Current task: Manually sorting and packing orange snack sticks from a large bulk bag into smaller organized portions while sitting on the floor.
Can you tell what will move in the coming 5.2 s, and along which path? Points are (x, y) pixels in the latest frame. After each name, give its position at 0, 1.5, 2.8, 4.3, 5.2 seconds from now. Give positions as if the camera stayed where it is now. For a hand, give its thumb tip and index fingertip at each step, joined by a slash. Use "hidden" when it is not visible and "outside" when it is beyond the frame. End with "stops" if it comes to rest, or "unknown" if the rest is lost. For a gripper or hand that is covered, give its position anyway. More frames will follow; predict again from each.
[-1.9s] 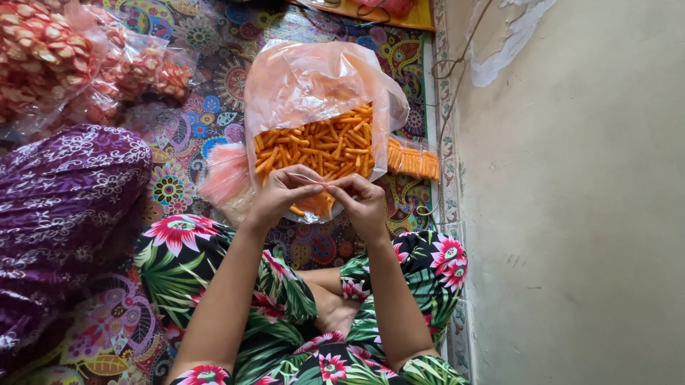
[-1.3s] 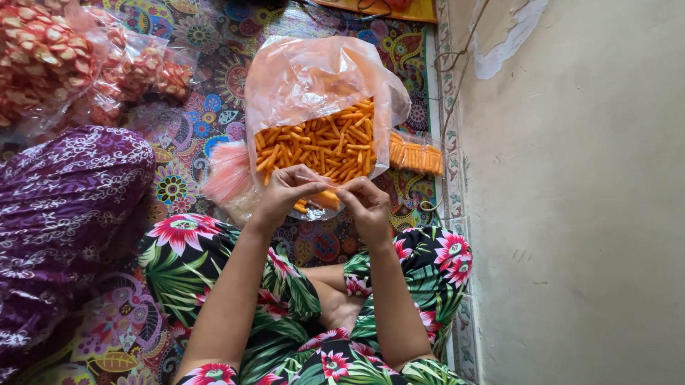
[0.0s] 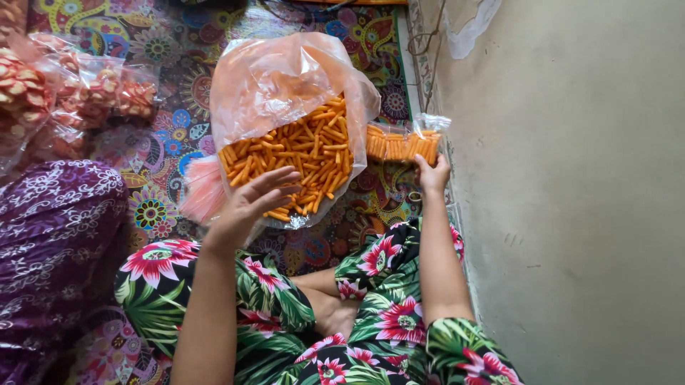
small clear packet of orange sticks: (426, 142) (400, 143) stops
small clear plastic pouch: hidden (202, 169) (298, 232) (268, 218) (262, 206)
left hand: (282, 195)/(292, 168) (220, 184)/(213, 190) (296, 218)/(301, 214) (254, 178)/(300, 172) (243, 170)/(284, 162)
right hand: (415, 152)/(425, 153) (406, 154)/(417, 142) (296, 217)/(295, 198) (283, 193)/(279, 187) (263, 139)/(263, 132)

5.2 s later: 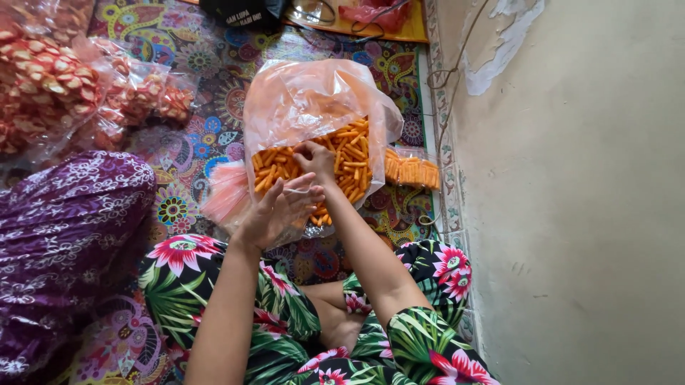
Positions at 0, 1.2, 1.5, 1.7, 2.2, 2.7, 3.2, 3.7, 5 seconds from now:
small clear plastic pouch: (291, 214) (299, 229) (298, 230) (295, 224) (295, 221) (301, 222) (305, 229) stops
left hand: (279, 178)/(314, 176) (308, 194)/(334, 207) (309, 193)/(332, 207) (296, 186)/(322, 190) (290, 178)/(320, 182) (298, 186)/(329, 198) (306, 185)/(333, 205) (312, 177)/(331, 223) (302, 182)/(332, 197)
right hand: (291, 154)/(292, 147) (321, 206)/(320, 217) (333, 182)/(310, 195) (331, 161)/(337, 154) (326, 161)/(329, 148) (316, 206)/(311, 197) (305, 195)/(314, 226) (312, 212)/(300, 207) (309, 198)/(311, 193)

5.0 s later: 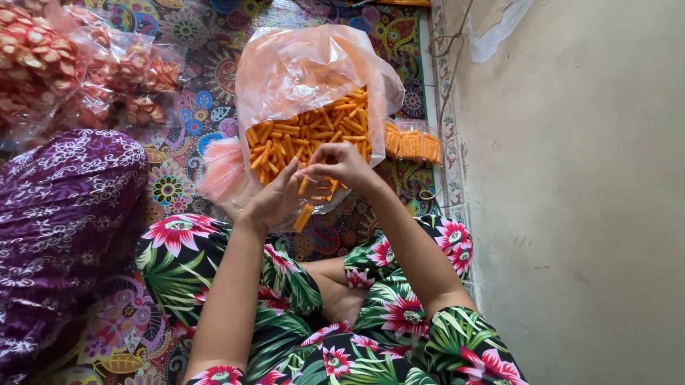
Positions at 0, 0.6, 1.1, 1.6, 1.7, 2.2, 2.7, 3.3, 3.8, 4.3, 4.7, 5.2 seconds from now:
small clear plastic pouch: (301, 204) (303, 210) (305, 223) (298, 209) (297, 207) (283, 199) (284, 196) (295, 200) (298, 204) stops
orange snack stick: (304, 185) (297, 217) hidden hidden hidden hidden hidden hidden hidden hidden hidden hidden
orange snack stick: hidden hidden hidden hidden hidden hidden hidden (300, 166) (291, 178) (289, 197) (288, 197) (284, 212)
left hand: (295, 156)/(327, 172) (298, 158)/(334, 176) (311, 152)/(315, 187) (288, 155)/(319, 173) (285, 155)/(315, 170) (262, 146)/(298, 157) (261, 147)/(297, 153) (280, 154)/(320, 164) (291, 157)/(322, 169) (293, 154)/(316, 164) (289, 153)/(323, 165) (287, 150)/(316, 174)
right hand: (304, 173)/(306, 168) (309, 170)/(303, 183) (305, 204)/(310, 212) (309, 132)/(308, 136) (304, 136)/(306, 126) (289, 131)/(293, 126) (291, 124)/(295, 118) (311, 170)/(310, 162) (306, 178)/(300, 170) (301, 180)/(301, 179) (299, 165)/(293, 176) (291, 171)/(294, 195)

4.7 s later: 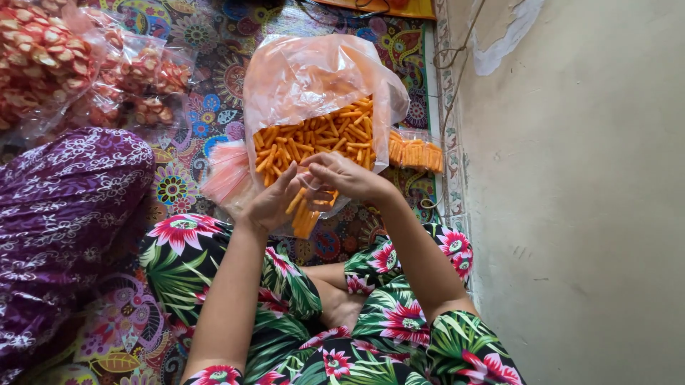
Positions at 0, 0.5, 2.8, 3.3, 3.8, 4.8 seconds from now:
small clear plastic pouch: (305, 210) (304, 211) (302, 211) (301, 208) (302, 209) (333, 166)
orange snack stick: (295, 201) (292, 216) hidden hidden hidden hidden
left hand: (299, 158)/(331, 170) (297, 154)/(325, 179) (286, 158)/(331, 174) (287, 158)/(331, 172) (288, 159)/(328, 170) (157, 271)/(140, 254)
right hand: (309, 170)/(301, 180) (301, 175)/(301, 199) unknown

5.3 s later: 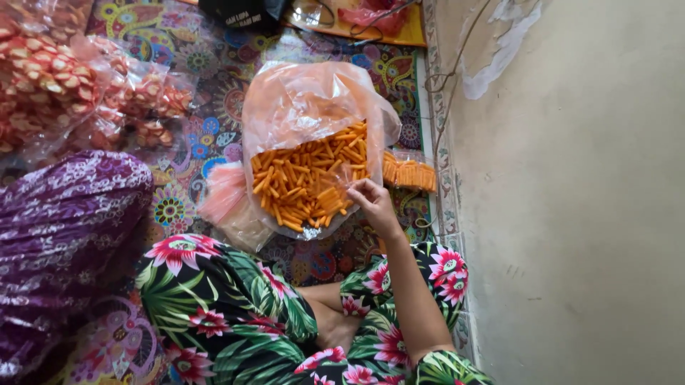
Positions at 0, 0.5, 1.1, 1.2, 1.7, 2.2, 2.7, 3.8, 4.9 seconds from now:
small clear plastic pouch: (335, 191) (332, 191) (307, 207) (303, 208) (282, 190) (281, 193) (292, 200) (308, 218) (284, 200)
right hand: (345, 192)/(347, 193) (343, 191)/(344, 193) (327, 191)/(326, 188) (324, 189)/(324, 185) (323, 179)/(321, 171) (296, 191)/(306, 191) (326, 181)/(329, 179) (320, 183)/(309, 194) (307, 205)/(305, 202)

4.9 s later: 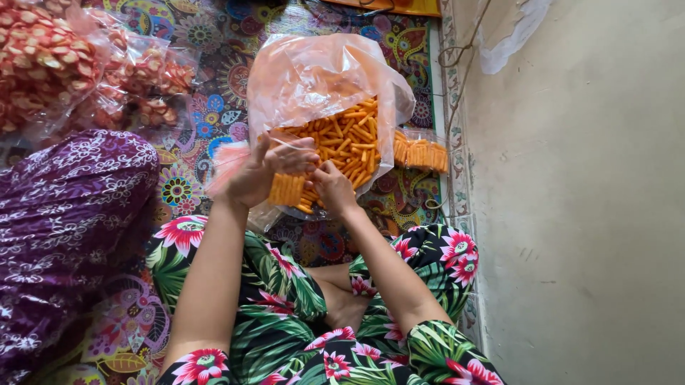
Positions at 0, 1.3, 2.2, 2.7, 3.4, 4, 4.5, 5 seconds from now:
small clear plastic pouch: (289, 178) (308, 196) (308, 195) (293, 179) (306, 187) (314, 198) stops
orange snack stick: hidden hidden hidden hidden (338, 150) (303, 189) (295, 196) hidden
left hand: (263, 130)/(310, 140) (309, 152)/(339, 173) (302, 147)/(335, 173) (273, 131)/(320, 144) (300, 145)/(338, 162) (310, 160)/(337, 171) (308, 151)/(344, 176) (302, 139)/(327, 171)
right hand: (312, 183)/(310, 180) (320, 171)/(317, 165) (315, 162)/(299, 168) (332, 205)/(340, 196) (350, 151)/(348, 141) (322, 178)/(316, 174) (317, 171)/(306, 180) (321, 165)/(313, 181)

